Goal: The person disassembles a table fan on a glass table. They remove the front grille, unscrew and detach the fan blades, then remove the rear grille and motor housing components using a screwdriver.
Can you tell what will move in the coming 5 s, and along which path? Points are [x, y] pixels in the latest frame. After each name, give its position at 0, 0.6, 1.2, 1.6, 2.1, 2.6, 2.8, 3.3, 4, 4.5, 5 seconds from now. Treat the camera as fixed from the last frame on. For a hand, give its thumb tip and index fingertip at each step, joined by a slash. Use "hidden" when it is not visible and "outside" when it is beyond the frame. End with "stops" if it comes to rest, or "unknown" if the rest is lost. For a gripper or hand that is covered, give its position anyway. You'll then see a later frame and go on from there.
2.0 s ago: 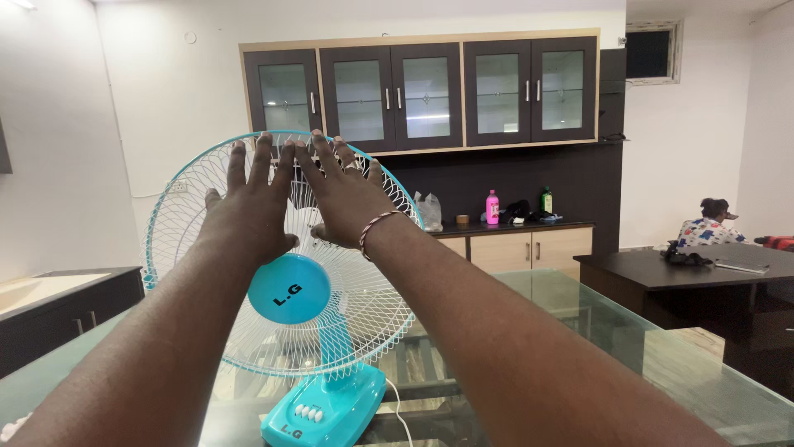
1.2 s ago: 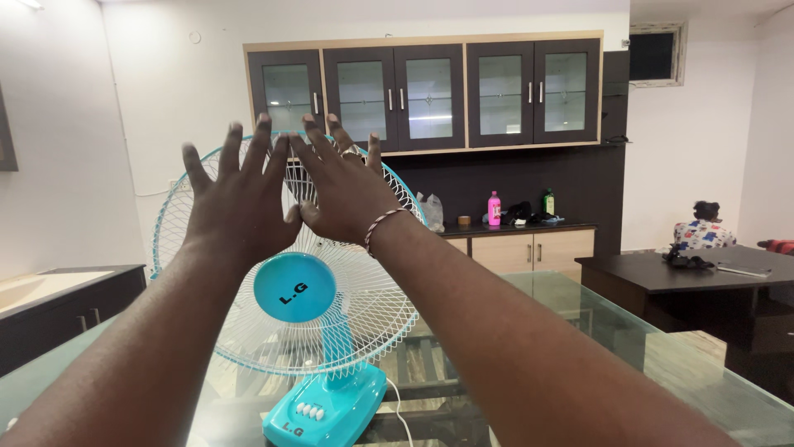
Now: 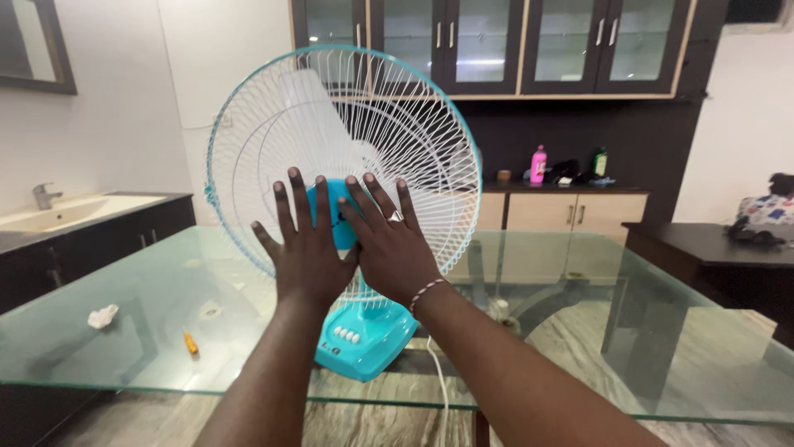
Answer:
turquoise table fan with white grille: [345, 211] [345, 211] [345, 211] [347, 238] [340, 239] [350, 233] [344, 222] [349, 217] [344, 232] [338, 245] [336, 253]
left hand: [359, 245]/[319, 183] [357, 267]/[273, 265] [367, 298]/[332, 310] [369, 306]/[342, 302] [317, 286]/[308, 282] [301, 268]/[285, 271] [302, 263]/[280, 275] [307, 254]/[273, 283] [308, 278]/[267, 307] [306, 301]/[280, 333] [306, 308]/[282, 346]
right hand: [362, 239]/[342, 198] [379, 308]/[358, 277] [390, 337]/[387, 310] [364, 334]/[389, 313] [355, 308]/[362, 294] [358, 303]/[364, 287] [369, 301]/[375, 285] [395, 295]/[399, 261] [417, 306]/[415, 290] [418, 306]/[426, 290] [417, 307]/[418, 287]

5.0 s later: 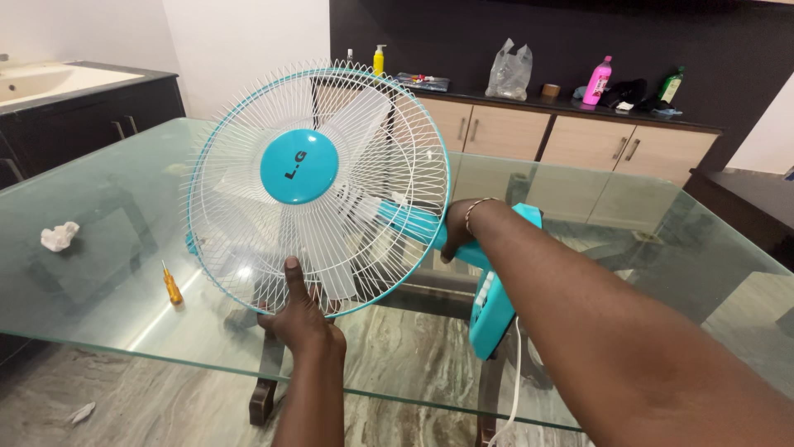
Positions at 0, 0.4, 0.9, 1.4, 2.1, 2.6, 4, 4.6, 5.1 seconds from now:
turquoise table fan with white grille: [341, 201] [344, 201] [338, 202] [334, 195] [373, 169] [376, 162] [391, 179] stops
yellow-handled screwdriver: [171, 286] [171, 286] [171, 286] [171, 286] [171, 286] [171, 286] [189, 296] [238, 302] [240, 289]
left hand: [294, 261]/[263, 301] [289, 263]/[263, 291] [292, 276]/[298, 295] [290, 277]/[284, 289] [330, 236]/[288, 225] [327, 222]/[301, 210] [204, 306]/[195, 300] [242, 310]/[234, 300] [222, 292]/[220, 303]
right hand: [446, 263]/[447, 233] [462, 173]/[464, 170] [334, 207]/[351, 147] [348, 195]/[361, 141] [427, 164]/[431, 141] [439, 149]/[449, 138] [248, 315]/[237, 272] [245, 310]/[243, 292] [258, 306]/[246, 299]

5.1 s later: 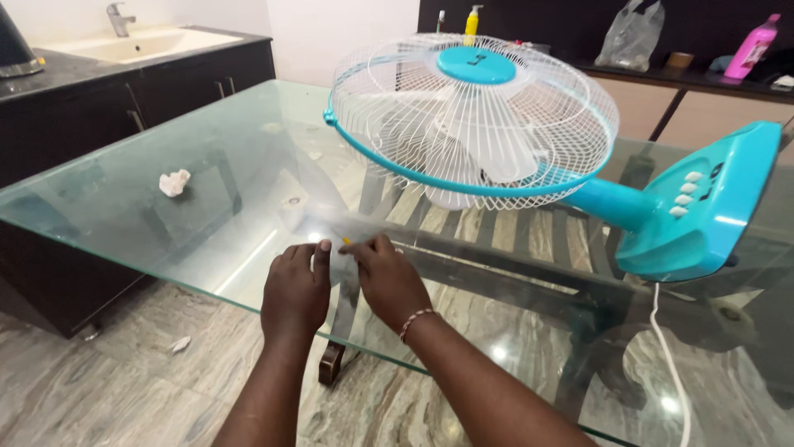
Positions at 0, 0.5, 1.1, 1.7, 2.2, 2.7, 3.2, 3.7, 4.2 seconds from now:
turquoise table fan with white grille: [506, 143] [506, 143] [500, 122] [475, 135] [481, 131] [493, 137] stops
yellow-handled screwdriver: [347, 242] [462, 249] [548, 215] [571, 234] [494, 182] [435, 199] [428, 183] [420, 191] [407, 195]
left hand: [325, 244]/[319, 255] [354, 163]/[351, 184] [443, 130]/[432, 141] [513, 204]/[477, 202] [370, 176]/[344, 174] [378, 173]/[352, 150] [373, 172]/[353, 154] [367, 177]/[347, 156] [361, 179]/[342, 159]
right hand: [357, 262]/[346, 253] [482, 271]/[462, 257] [558, 231]/[539, 224] [577, 248]/[558, 251] [497, 201]/[485, 153] [435, 211]/[426, 187] [436, 200]/[427, 176] [425, 206]/[417, 182] [411, 210]/[406, 186]

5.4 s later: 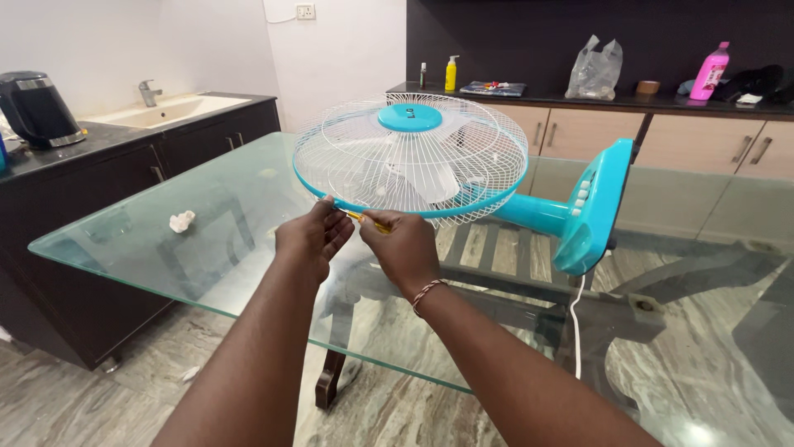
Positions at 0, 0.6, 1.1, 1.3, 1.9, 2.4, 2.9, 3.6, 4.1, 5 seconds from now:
yellow-handled screwdriver: [367, 221] [357, 223] [354, 224] [353, 223] [353, 222] [349, 223] [342, 230] [335, 225] [341, 230] [347, 236]
left hand: [329, 196]/[335, 209] [322, 209]/[327, 219] [319, 209]/[322, 218] [320, 210]/[322, 218] [320, 209]/[323, 217] [318, 209]/[321, 219] [319, 212]/[317, 223] [315, 211]/[314, 223] [319, 216]/[317, 228] [315, 219]/[311, 232]
right hand: [363, 220]/[365, 210] [356, 226]/[359, 218] [354, 226]/[357, 215] [352, 226]/[355, 215] [357, 224]/[355, 221] [356, 226]/[353, 239] [350, 235]/[345, 240] [335, 239]/[334, 223] [345, 233]/[344, 242] [339, 233]/[343, 230]

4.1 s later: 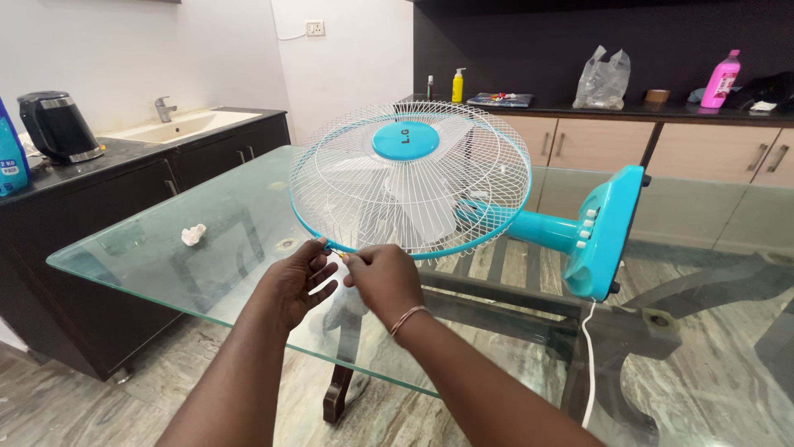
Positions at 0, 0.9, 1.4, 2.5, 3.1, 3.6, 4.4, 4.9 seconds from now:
right hand: [349, 261]/[348, 269] [342, 261]/[346, 258] [339, 266]/[351, 266] [353, 268]/[338, 260] [349, 267]/[356, 262] [347, 270]/[355, 261] [354, 258]/[342, 250] [348, 266]/[357, 261]

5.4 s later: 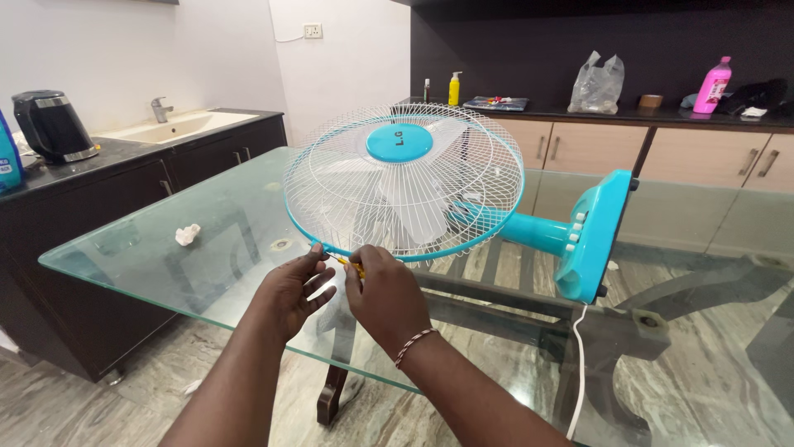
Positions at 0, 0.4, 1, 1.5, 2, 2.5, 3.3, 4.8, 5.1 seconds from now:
right hand: [349, 268]/[357, 264] [356, 268]/[345, 261] [356, 268]/[349, 259] [353, 269]/[350, 248] [352, 269]/[359, 256] [351, 269]/[355, 263] [359, 277]/[338, 270] [347, 279]/[352, 264] [350, 270]/[357, 253]

